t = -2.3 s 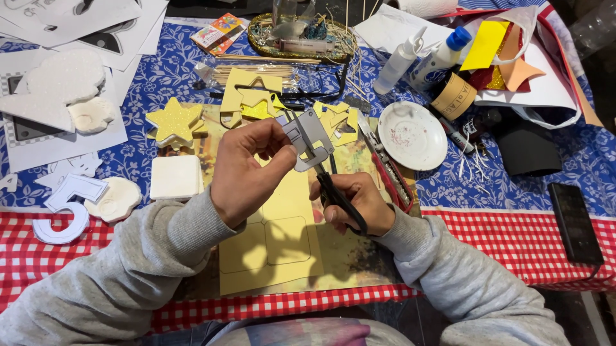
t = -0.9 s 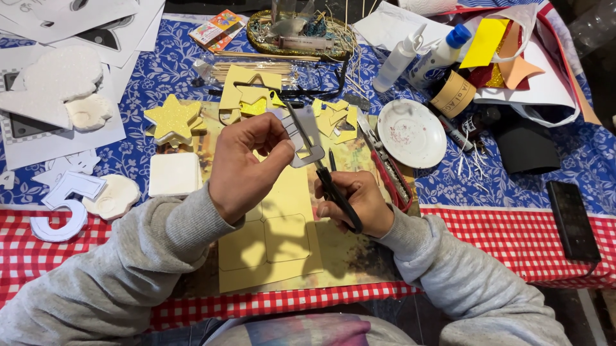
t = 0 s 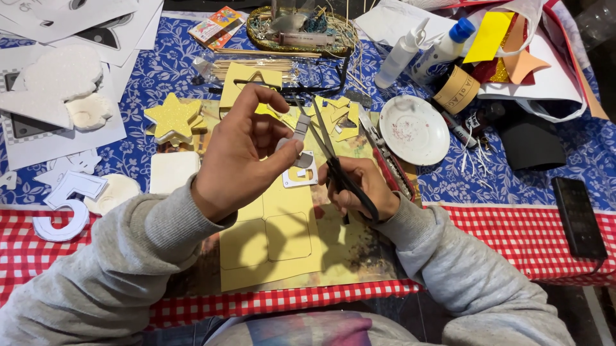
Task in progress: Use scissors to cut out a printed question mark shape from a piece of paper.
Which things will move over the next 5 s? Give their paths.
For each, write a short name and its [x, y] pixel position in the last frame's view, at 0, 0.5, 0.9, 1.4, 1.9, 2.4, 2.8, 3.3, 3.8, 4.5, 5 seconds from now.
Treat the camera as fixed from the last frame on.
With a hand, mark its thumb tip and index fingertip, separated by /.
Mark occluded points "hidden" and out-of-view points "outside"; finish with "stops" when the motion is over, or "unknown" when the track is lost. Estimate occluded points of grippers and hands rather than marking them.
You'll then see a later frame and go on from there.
black-handled scissors: [333, 163] [326, 166] [326, 160] [326, 161] [326, 160] [325, 161] [324, 161] [324, 161] [323, 165] stops
small paper question mark cutout: [301, 139] [286, 145] [295, 147] [297, 146] [297, 145] [293, 144] [291, 143] stops
left hand: [297, 143]/[285, 118] [297, 141]/[297, 137] stops
right hand: [342, 198]/[322, 180] [332, 208]/[318, 188] [336, 203]/[317, 186] [334, 201]/[317, 185] [334, 201]/[316, 185] [331, 202]/[317, 187] [325, 199]/[319, 188] [321, 199]/[319, 187] [329, 209]/[315, 188] [327, 206]/[314, 188] [324, 205]/[316, 188]

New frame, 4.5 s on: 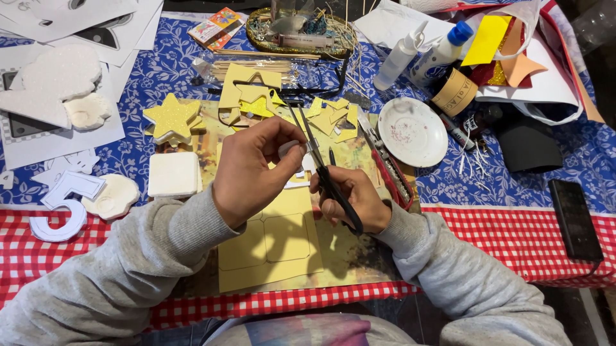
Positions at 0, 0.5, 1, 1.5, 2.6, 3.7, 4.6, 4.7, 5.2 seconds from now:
black-handled scissors: [321, 167] [319, 167] [320, 167] [319, 169] [319, 168] [391, 185] hidden hidden hidden
small paper question mark cutout: [291, 147] [288, 146] [287, 146] [287, 144] [286, 145] [231, 189] [248, 187] [243, 174] [219, 164]
left hand: [300, 150]/[301, 144] [299, 147]/[298, 143] [300, 146]/[299, 142] [299, 147]/[297, 142] [300, 146]/[295, 142] [243, 188]/[238, 176] [258, 182]/[255, 172] [252, 178]/[249, 168] [229, 158]/[225, 153]
right hand: [326, 208]/[313, 190] [324, 207]/[315, 190] [318, 206]/[314, 191] [325, 210]/[313, 192] [317, 208]/[314, 193] [387, 220]/[398, 180] [290, 160]/[284, 147] [289, 164]/[284, 149] [288, 156]/[286, 146]

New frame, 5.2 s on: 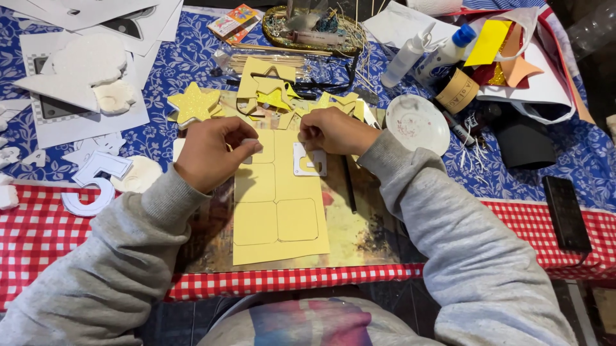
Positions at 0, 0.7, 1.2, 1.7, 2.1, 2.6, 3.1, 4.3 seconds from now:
small paper question mark cutout: [247, 151] [266, 162] [278, 160] [274, 157] [266, 154] [272, 156] [278, 160] [284, 166]
small white printed paper square: [309, 161] [309, 161] [309, 161] [309, 161] [309, 161] [314, 156] [308, 149] [303, 148]
left hand: [258, 146]/[253, 141] [274, 156]/[273, 149] [276, 151]/[280, 149] [274, 154]/[274, 150] [271, 154]/[271, 145] [270, 149]/[270, 142] [275, 151]/[273, 148] [282, 163]/[279, 154]
right hand: [308, 148]/[308, 138] [308, 135]/[312, 129] [282, 150]/[289, 152] [317, 141]/[316, 134] [315, 160]/[319, 147] [316, 162]/[316, 146] [290, 156]/[290, 143] [291, 155]/[287, 152]

